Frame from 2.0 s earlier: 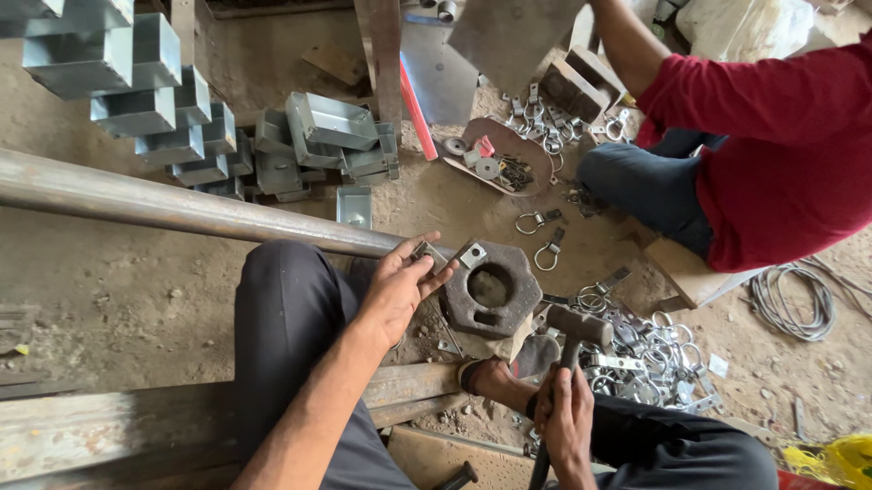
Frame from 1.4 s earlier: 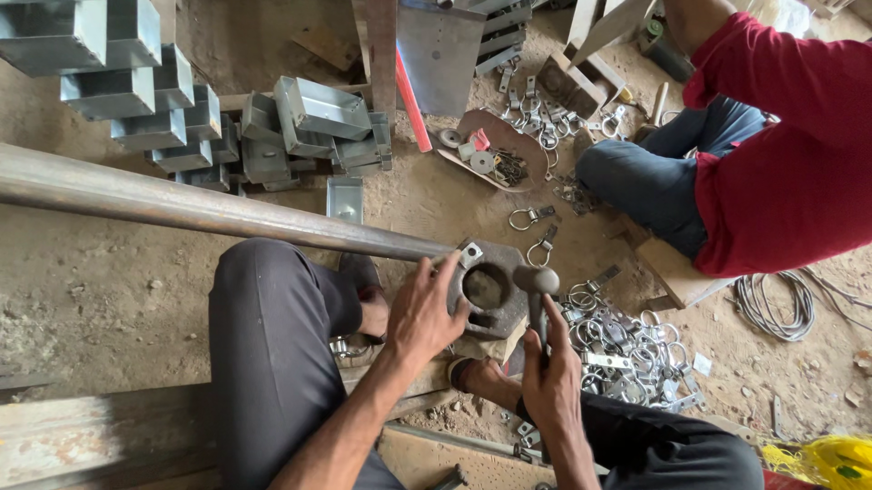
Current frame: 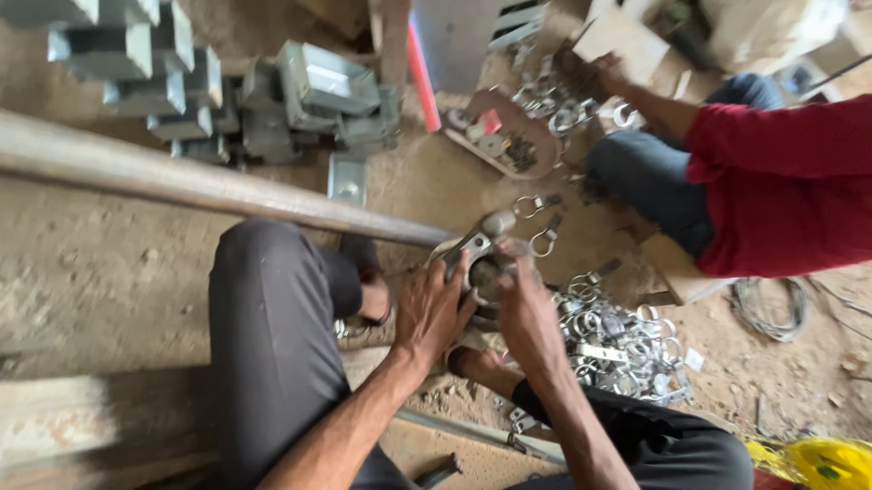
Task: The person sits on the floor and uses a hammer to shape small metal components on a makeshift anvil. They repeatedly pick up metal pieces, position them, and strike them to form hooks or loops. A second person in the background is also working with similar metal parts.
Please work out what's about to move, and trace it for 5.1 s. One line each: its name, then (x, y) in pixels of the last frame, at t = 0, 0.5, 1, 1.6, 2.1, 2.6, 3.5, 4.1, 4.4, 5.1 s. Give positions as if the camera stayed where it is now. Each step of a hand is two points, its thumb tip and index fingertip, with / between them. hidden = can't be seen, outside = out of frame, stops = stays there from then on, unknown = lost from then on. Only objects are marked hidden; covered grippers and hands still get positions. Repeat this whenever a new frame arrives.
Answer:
ball-peen hammer with metal handle: (503, 252) (493, 244) (504, 231) (507, 245) (497, 262) (510, 250) (496, 300) (496, 314) (493, 312) (508, 305)
metal ring with folded strap: (467, 252) (464, 251) (464, 246) (464, 246) (460, 248) (463, 251) (465, 238) (466, 242) (464, 232) (460, 236)
left hand: (473, 294)/(462, 251) (470, 294)/(459, 250) (473, 288)/(460, 244) (470, 288)/(460, 244) (468, 291)/(457, 245) (466, 294)/(459, 248) (462, 284)/(456, 234) (472, 254)/(460, 237) (465, 235)/(455, 236) (466, 240)/(431, 229)
right hand: (516, 275)/(508, 241) (501, 261)/(499, 239) (507, 258)/(510, 226) (506, 271)/(509, 238) (499, 281)/(505, 254) (508, 274)/(515, 240) (496, 332)/(509, 299) (492, 338)/(505, 304) (488, 334)/(502, 301) (510, 340)/(519, 302)

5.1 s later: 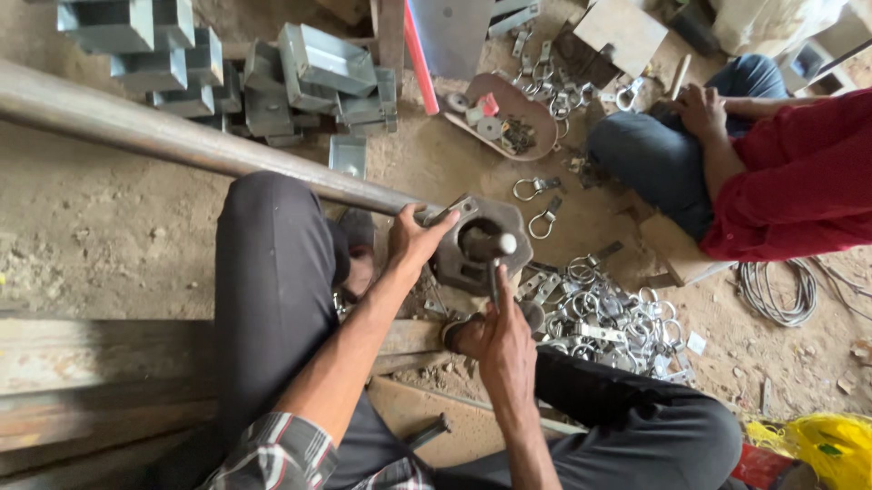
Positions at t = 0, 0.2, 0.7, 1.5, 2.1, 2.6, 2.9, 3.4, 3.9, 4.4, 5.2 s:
ball-peen hammer with metal handle: (496, 276) (493, 280) (487, 228) (488, 223) (482, 215) (509, 252) (498, 274) (509, 297) (514, 295) (508, 282) (531, 219)
metal ring with folded strap: (451, 212) (450, 215) (447, 215) (447, 216) (437, 227) (453, 220) (448, 211) (450, 210) (462, 211) (458, 214) (469, 214)
left hand: (456, 215)/(423, 207) (457, 214)/(427, 207) (458, 219)/(429, 219) (459, 218)/(427, 219) (455, 222)/(442, 220) (458, 225)/(434, 226) (458, 217)/(438, 218) (454, 216)/(443, 219) (466, 212)/(450, 220) (466, 216)/(457, 205) (469, 212)/(467, 206)
right hand: (498, 311)/(507, 273) (492, 303)/(502, 263) (493, 258)/(496, 220) (491, 258)/(497, 211) (489, 248)/(490, 201) (503, 285)/(510, 245) (496, 318)/(506, 272) (507, 325)/(518, 287) (511, 327)/(519, 287) (505, 318)/(516, 274) (533, 251)/(540, 208)

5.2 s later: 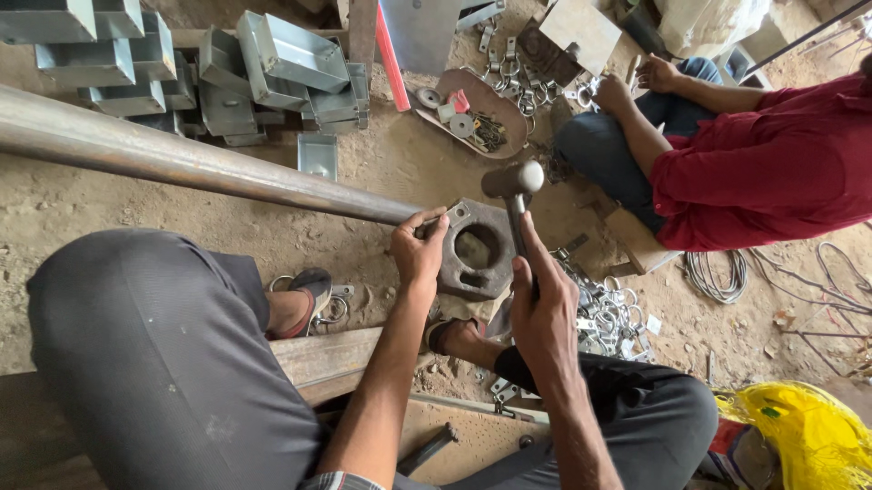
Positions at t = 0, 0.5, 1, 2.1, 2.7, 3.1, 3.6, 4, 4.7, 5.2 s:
ball-peen hammer with metal handle: (519, 229) (479, 234) (480, 236) (496, 289) (486, 228) (515, 272) (518, 273) (522, 230) (493, 229) (490, 233)
left hand: (445, 217)/(443, 211) (440, 225)/(437, 216) (442, 224)/(431, 212) (453, 225)/(442, 226) (456, 224)/(444, 226) (459, 224)/(448, 216) (457, 232)/(439, 214) (445, 218)/(435, 216) (441, 221)/(436, 215) (436, 222)/(434, 216)
right hand: (521, 262)/(528, 217) (486, 268)/(485, 220) (492, 274)/(489, 225) (499, 319)/(500, 279) (495, 267)/(493, 225) (515, 301)/(522, 267) (519, 299)/(527, 260) (520, 265)/(527, 224) (497, 264)/(498, 223) (493, 269)/(497, 230)

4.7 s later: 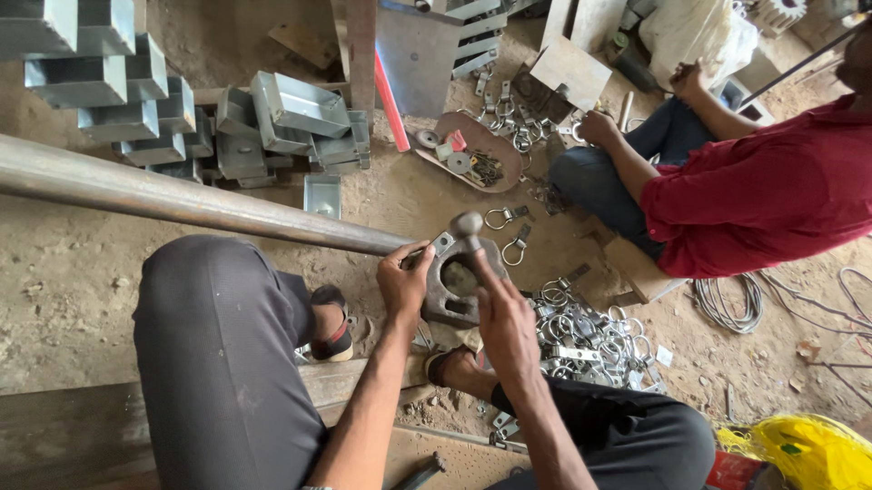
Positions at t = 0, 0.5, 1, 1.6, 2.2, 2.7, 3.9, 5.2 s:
ball-peen hammer with metal handle: (476, 255) (474, 259) (471, 256) (481, 319) (473, 318) (472, 318) (470, 318) hidden
metal ring with folded strap: (432, 249) (427, 250) (425, 246) (414, 239) (400, 232) (404, 228) (443, 236) hidden
left hand: (432, 249)/(428, 244) (428, 250)/(426, 245) (422, 248)/(420, 244) (421, 239)/(416, 238) (394, 218)/(399, 216) (392, 217)/(407, 218) (440, 245)/(443, 206) (539, 237)/(510, 224)
right hand: (481, 288)/(480, 248) (477, 292)/(479, 255) (477, 291)/(479, 252) (476, 347)/(486, 313) (466, 346)/(476, 309) (464, 339)/(476, 303) (462, 345)/(472, 310) (442, 387)/(445, 363)

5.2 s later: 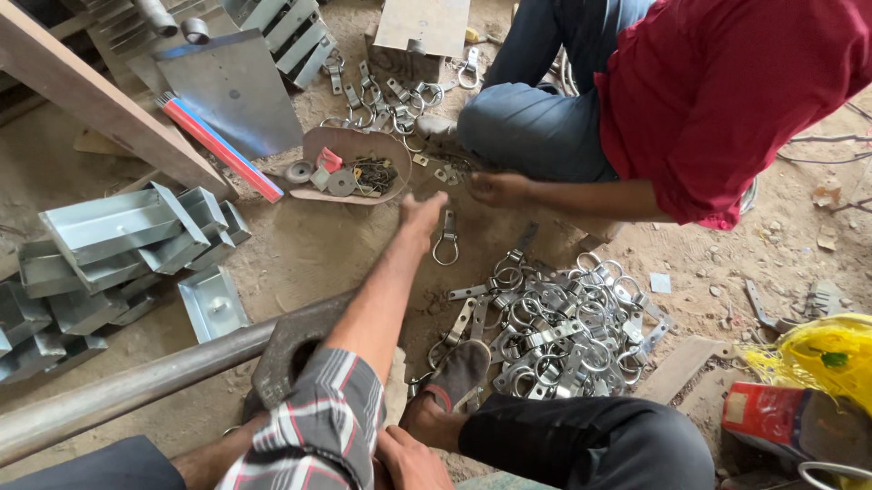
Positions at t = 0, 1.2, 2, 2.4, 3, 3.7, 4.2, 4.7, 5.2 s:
ball-peen hammer with metal handle: hidden outside outside (347, 410) (372, 432) (372, 444) stops
left hand: (443, 200)/(412, 199) (330, 264)/(324, 261) (319, 264)/(318, 275) (305, 278)/(311, 278) (303, 272)/(324, 287) (301, 284)/(294, 289) (295, 292)/(302, 305) (290, 299)/(306, 315) (296, 286)/(302, 310)
right hand: (369, 460)/(365, 428) outside outside/(343, 456) (376, 440)/(366, 405) (391, 457)/(390, 393) (494, 332)/(521, 315) (453, 354)/(458, 341) (437, 348)/(453, 351) (452, 354)/(456, 346)

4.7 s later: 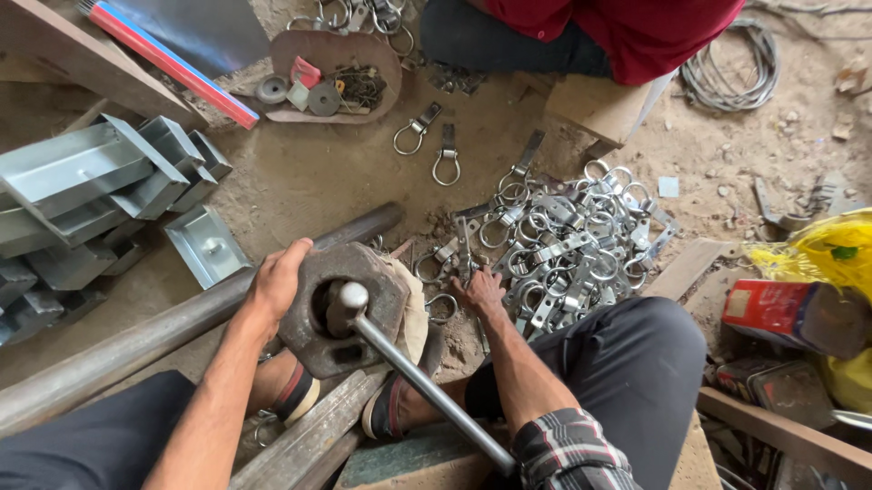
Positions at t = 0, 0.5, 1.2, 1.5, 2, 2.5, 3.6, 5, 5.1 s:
ball-peen hammer with metal handle: (420, 381) (420, 381) (420, 381) (420, 381) (420, 381) (420, 381) (456, 349) (441, 381) (443, 388)
metal ring with long flat strap: (466, 252) (468, 264) (467, 267) (466, 262) (519, 236) (462, 284) (491, 317) (468, 336) (463, 341)
left hand: (302, 242)/(320, 258) (305, 229)/(316, 254) (305, 247)/(328, 262) (307, 243)/(332, 260) (322, 230)/(318, 239) (329, 226)/(337, 242) (378, 224)/(380, 252) (376, 226)/(363, 236) (372, 228)/(354, 237)
right hand: (454, 282)/(469, 283) (469, 286)/(472, 278) (461, 290)/(483, 292) (455, 285)/(458, 295) (524, 247)/(508, 254) (445, 343)/(451, 340) (463, 356)/(472, 352) (437, 389)/(450, 356) (433, 390)/(447, 357)

